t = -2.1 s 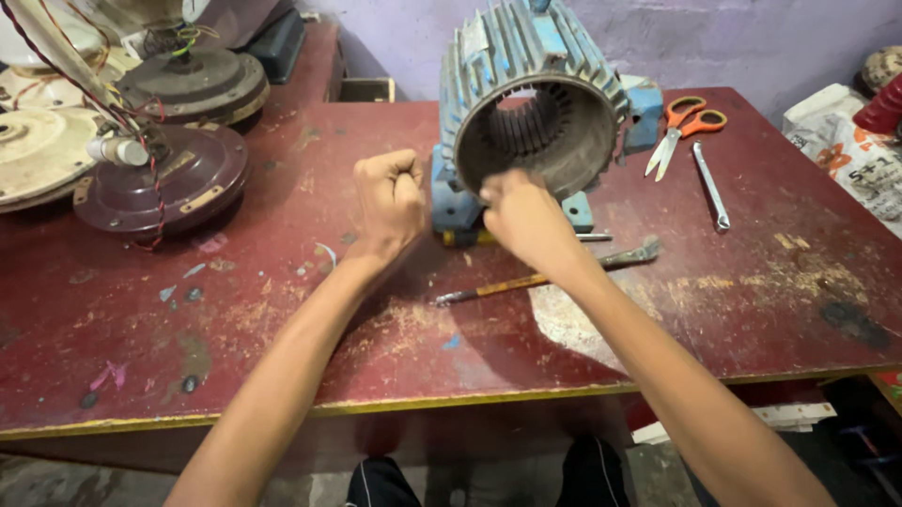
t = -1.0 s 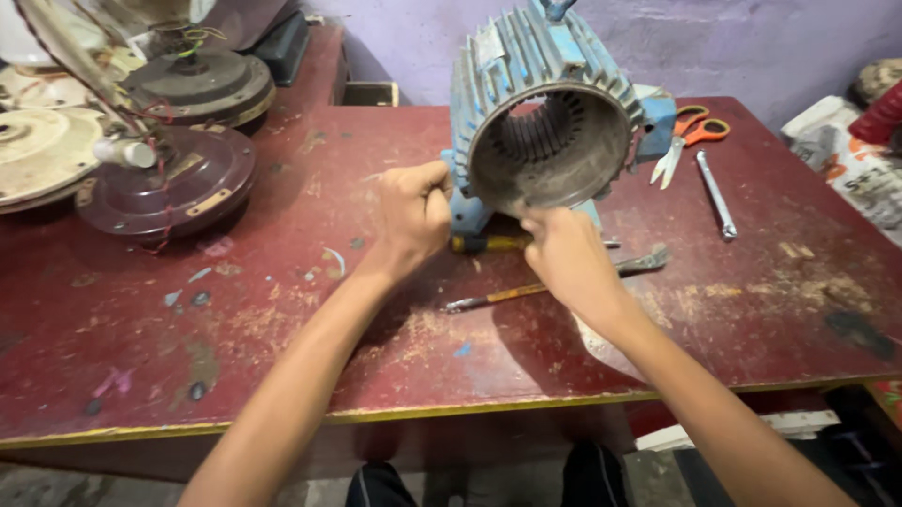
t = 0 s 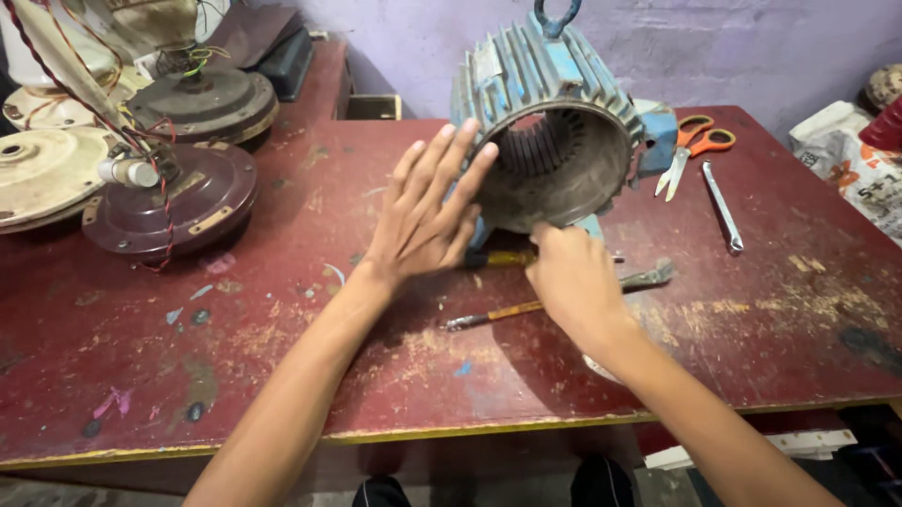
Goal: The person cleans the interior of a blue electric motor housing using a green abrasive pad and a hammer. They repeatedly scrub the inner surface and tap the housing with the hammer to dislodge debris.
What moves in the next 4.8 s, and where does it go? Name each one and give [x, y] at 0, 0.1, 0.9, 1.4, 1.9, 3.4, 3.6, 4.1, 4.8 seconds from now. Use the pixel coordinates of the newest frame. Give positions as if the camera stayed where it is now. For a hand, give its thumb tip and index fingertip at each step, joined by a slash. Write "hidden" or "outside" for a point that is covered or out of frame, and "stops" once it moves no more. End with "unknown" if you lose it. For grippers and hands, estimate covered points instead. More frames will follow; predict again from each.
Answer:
long paintbrush with orange and brown handle: [538, 306] [538, 306] [538, 306] [564, 283] [661, 194] [613, 164] [652, 163] [667, 163] [636, 208]
green abrasive strip: hidden hidden [565, 225] [605, 295] stops
left hand: [470, 204]/[482, 144] [475, 208]/[486, 145] [466, 209]/[482, 161] [452, 229]/[448, 221] [446, 208]/[450, 183] [449, 216]/[447, 198] stops
right hand: [542, 246]/[536, 229] [541, 248]/[540, 236] [579, 258]/[570, 237] [581, 272]/[577, 248] [618, 221]/[615, 202] [616, 162]/[610, 163] [624, 147]/[617, 148] [642, 142]/[634, 147] [579, 209]/[573, 214]

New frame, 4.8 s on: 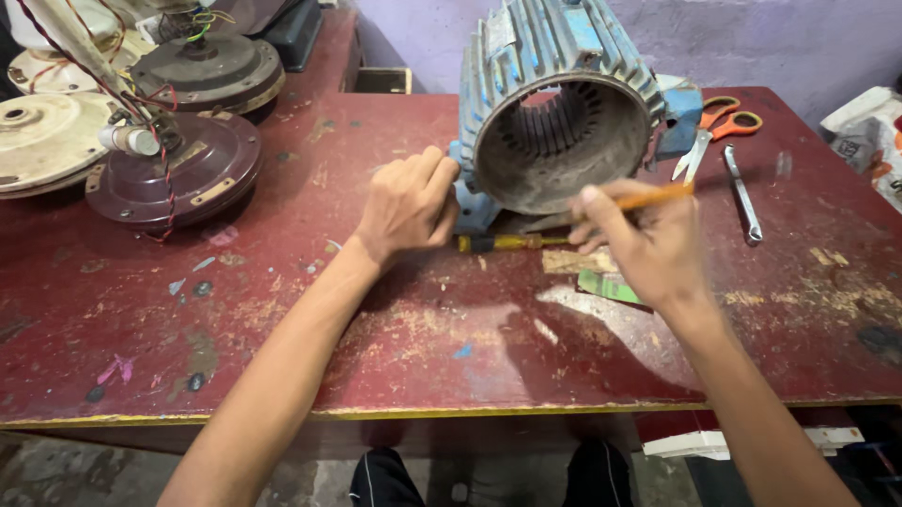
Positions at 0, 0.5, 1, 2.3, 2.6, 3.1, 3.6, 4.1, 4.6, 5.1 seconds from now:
long paintbrush with orange and brown handle: [651, 197] [699, 242] [710, 220] [651, 186] [669, 185] [696, 233] [658, 244] [728, 178] [621, 248] [559, 264]
left hand: [450, 195]/[448, 175] [453, 198]/[450, 179] [452, 199]/[448, 179] [450, 206]/[447, 182] [452, 205]/[450, 182] [447, 197]/[443, 178] [447, 199]/[443, 180] [449, 202]/[444, 180] [446, 175]/[436, 173] [437, 193]/[439, 179]
right hand: [591, 197]/[584, 203] [626, 223]/[604, 211] [598, 178]/[570, 165] [584, 147]/[553, 152] [618, 163]/[581, 168] [647, 202]/[611, 213] [632, 180]/[603, 183] [635, 170]/[596, 197] [602, 231]/[595, 256] [609, 298]/[614, 271]

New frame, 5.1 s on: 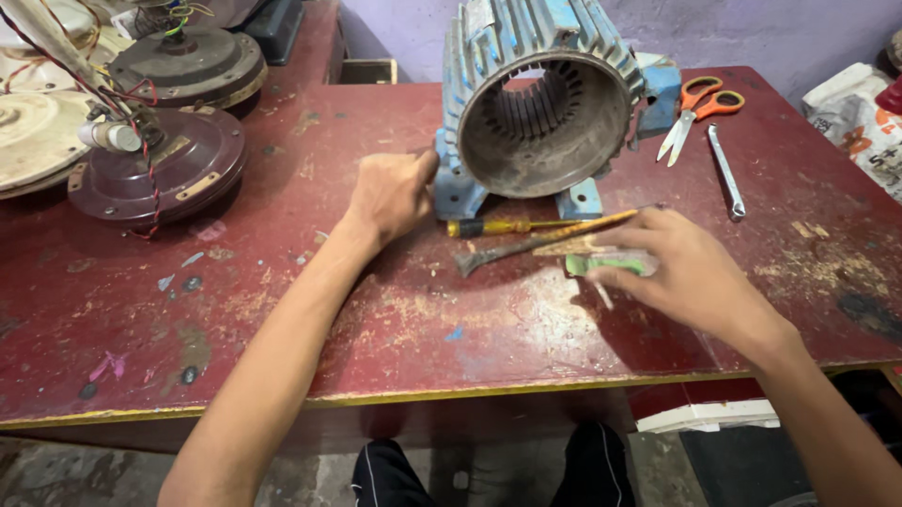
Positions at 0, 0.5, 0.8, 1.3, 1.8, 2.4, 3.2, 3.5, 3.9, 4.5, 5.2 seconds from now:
green abrasive strip: [609, 263] [544, 201] [493, 153] [535, 146] [520, 168] [509, 170] [530, 184] [524, 179] [517, 173] stops
left hand: [427, 178]/[429, 163] [438, 172]/[429, 160] [438, 169]/[430, 153] [459, 160]/[438, 157] [461, 162]/[440, 149] [464, 163]/[442, 150] [465, 163]/[445, 153] [467, 165]/[446, 155] [467, 163]/[447, 152] [467, 162]/[451, 142] [465, 164]/[445, 150]
right hand: [601, 274]/[605, 247] [565, 205]/[560, 185] [527, 161]/[498, 142] [569, 167]/[549, 151] [527, 176]/[526, 167] [518, 180]/[515, 171] [551, 193]/[530, 172] [546, 204]/[545, 193] [539, 204]/[531, 188] [531, 198]/[525, 179] [532, 194]/[529, 181]

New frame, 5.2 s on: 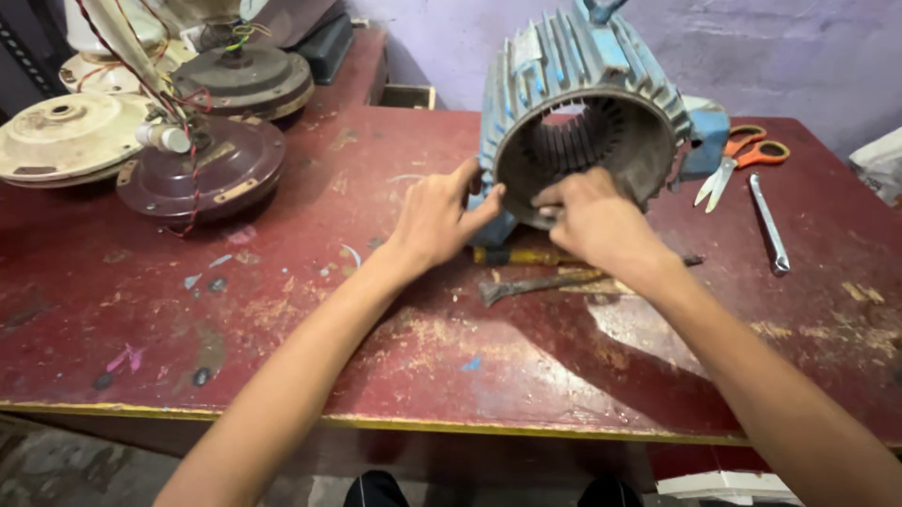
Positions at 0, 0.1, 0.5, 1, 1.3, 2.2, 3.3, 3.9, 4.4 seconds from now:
left hand: [497, 195]/[477, 180] [496, 195]/[477, 179] [497, 190]/[477, 176] [496, 192]/[478, 180] [496, 191]/[476, 178] [494, 192]/[466, 174] [505, 199]/[473, 131] stops
right hand: [562, 229]/[560, 215] [574, 234]/[577, 224] [566, 229]/[545, 213] [561, 235]/[535, 213] [558, 238]/[530, 216] [558, 236]/[533, 218] [550, 240]/[528, 221] [581, 242]/[556, 225] [556, 208]/[563, 193]

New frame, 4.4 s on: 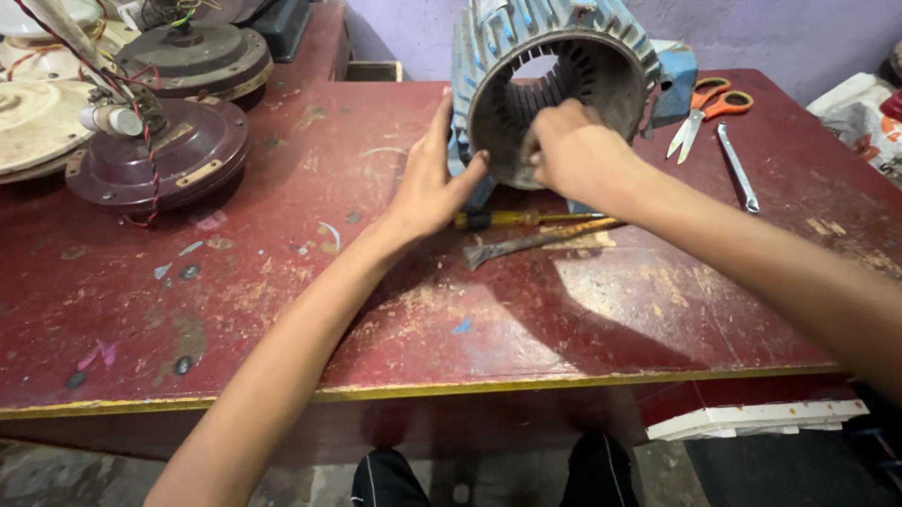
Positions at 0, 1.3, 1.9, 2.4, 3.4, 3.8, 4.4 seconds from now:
long paintbrush with orange and brown handle: [571, 232] [571, 232] [571, 232] [586, 220] [654, 120] [642, 113] [651, 110]
green abrasive strip: hidden [534, 173] [578, 244] stops
right hand: [539, 165]/[545, 150] [550, 199]/[533, 187] [606, 224]/[601, 211] [607, 230]/[592, 209] [630, 100]/[605, 99] [601, 137]/[572, 152] [591, 135]/[563, 155]

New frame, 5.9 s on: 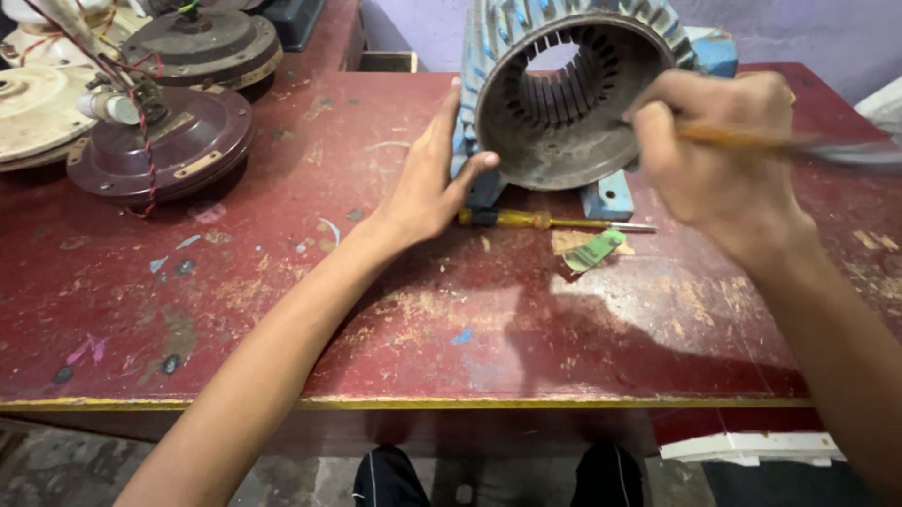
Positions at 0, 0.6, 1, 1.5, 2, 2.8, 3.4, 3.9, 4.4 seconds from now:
long paintbrush with orange and brown handle: [719, 138] [683, 163] [729, 124] [703, 139] [678, 182] [642, 185] [685, 161] [669, 146] [640, 159]
left hand: [493, 157]/[458, 81] [452, 107]/[464, 83] [448, 103]/[465, 81] [449, 102]/[457, 86] [457, 111]/[464, 82] [459, 117]/[464, 82] stops
right hand: [634, 120]/[608, 137] [600, 135]/[555, 153] [608, 95]/[564, 101] [618, 104]/[578, 110] [607, 95]/[577, 88] [556, 175]/[524, 192] [589, 127]/[556, 144] [600, 122]/[566, 152] [611, 144]/[594, 170]

